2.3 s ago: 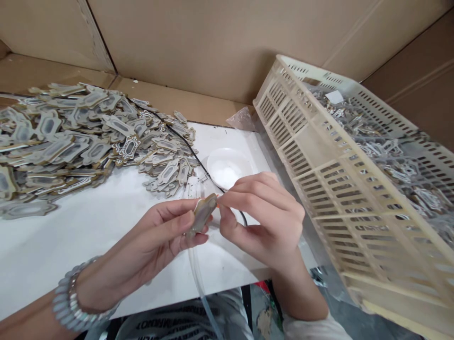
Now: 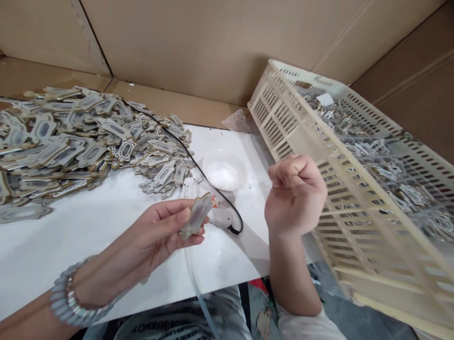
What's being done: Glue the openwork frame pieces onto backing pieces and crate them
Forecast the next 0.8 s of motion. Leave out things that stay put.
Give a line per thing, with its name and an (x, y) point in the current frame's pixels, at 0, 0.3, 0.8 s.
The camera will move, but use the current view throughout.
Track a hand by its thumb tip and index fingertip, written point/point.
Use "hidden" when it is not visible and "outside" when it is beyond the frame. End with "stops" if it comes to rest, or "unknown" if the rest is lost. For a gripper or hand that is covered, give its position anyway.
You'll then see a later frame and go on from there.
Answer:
grey and gold backed frame piece: (197, 216) (154, 168) hidden
left hand: (199, 209)/(203, 211) (158, 158)/(159, 158) (144, 125)/(150, 120)
right hand: (281, 174)/(290, 191) (282, 179)/(287, 197) (281, 212)/(270, 233)

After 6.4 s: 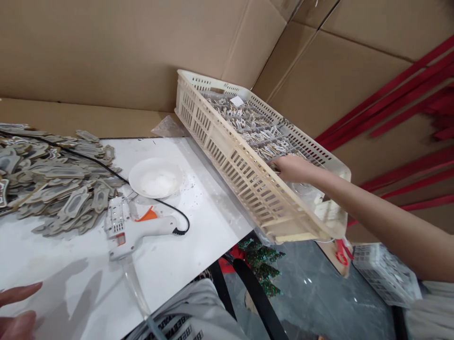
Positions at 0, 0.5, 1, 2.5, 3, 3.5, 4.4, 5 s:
white hot glue gun: (133, 230) (133, 230) (133, 230) (133, 232) (203, 173) (198, 181) stops
bunch of openwork frame pieces: hidden (292, 157) (184, 268) outside (98, 291) (138, 252) (138, 264) (134, 257)
right hand: (273, 176)/(272, 174) (278, 164)/(285, 166) (157, 303)/(156, 281) (155, 237)/(136, 220) (197, 180)/(189, 173) (188, 195)/(186, 183) (184, 197)/(185, 193) (185, 198)/(186, 193)

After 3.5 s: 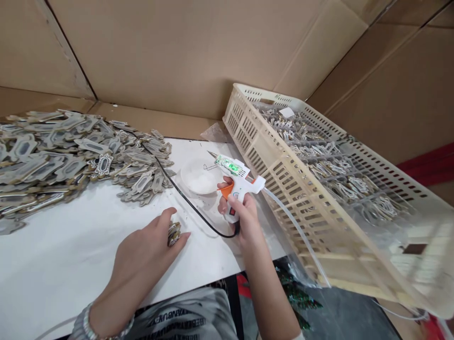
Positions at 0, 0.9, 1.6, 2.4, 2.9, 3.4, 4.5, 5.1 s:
white hot glue gun: (238, 182) (237, 186) (238, 186) (238, 186) (237, 186) (230, 186) (240, 175) (238, 177)
bunch of openwork frame pieces: (174, 232) (173, 245) (170, 237) (175, 242) (182, 239) (169, 236) (169, 251) (179, 236)
left hand: (178, 228)/(169, 216) (178, 254)/(176, 245) (199, 258)/(198, 244) (164, 237)/(168, 235) (178, 225)/(182, 221) (185, 261)/(190, 246) (181, 277)/(185, 243) (200, 245)/(198, 223)
right hand: (227, 193)/(225, 182) (222, 195)/(222, 192) (222, 196)/(223, 192) (223, 196)/(223, 193) (222, 197)/(224, 193) (216, 197)/(217, 193) (221, 188)/(223, 183) (220, 192)/(219, 186)

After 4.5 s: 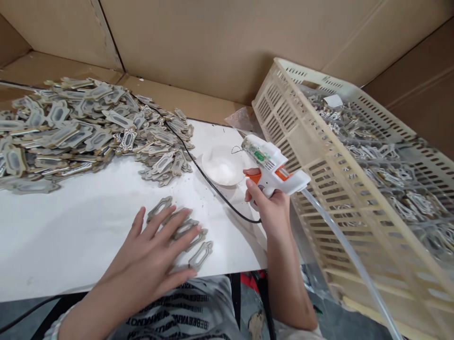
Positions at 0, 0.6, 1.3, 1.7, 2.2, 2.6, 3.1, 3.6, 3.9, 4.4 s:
bunch of openwork frame pieces: (182, 231) (192, 219) stops
left hand: (193, 261)/(199, 228) (214, 232)/(213, 210) (234, 258)/(230, 232) (112, 232)/(114, 219) (109, 225)/(115, 224) (114, 216)/(110, 214) (151, 212)/(165, 213) (158, 204)/(157, 213) (159, 205)/(155, 215) (159, 209)/(159, 203)

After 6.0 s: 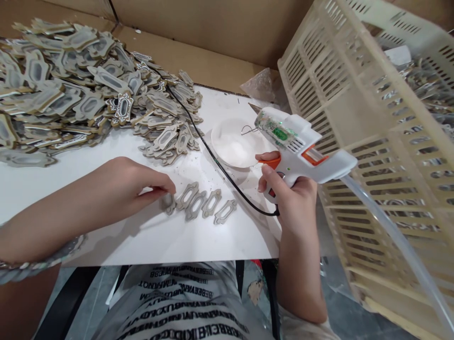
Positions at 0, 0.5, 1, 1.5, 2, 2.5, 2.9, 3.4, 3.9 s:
left hand: (165, 190)/(168, 197) (161, 177)/(173, 171) (188, 171)/(192, 173) (187, 170)/(188, 175) (188, 170)/(195, 168) (189, 194)/(189, 198) (188, 195)/(191, 200) (185, 190)/(191, 198) (175, 189)/(178, 197)

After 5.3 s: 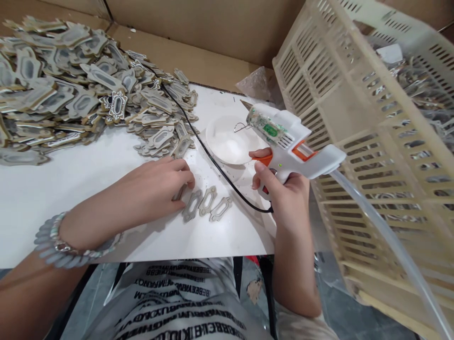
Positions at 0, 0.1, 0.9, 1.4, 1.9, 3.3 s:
white hot glue gun: (287, 144) (287, 144) (287, 144) (288, 144) (288, 144) (277, 145)
bunch of openwork frame pieces: (196, 202) (196, 202) (190, 202) stops
left hand: (178, 195)/(186, 194) (178, 195)/(184, 195) (173, 187)/(170, 191) (174, 191)/(171, 196) (174, 194)/(171, 201) (93, 196)/(101, 187)

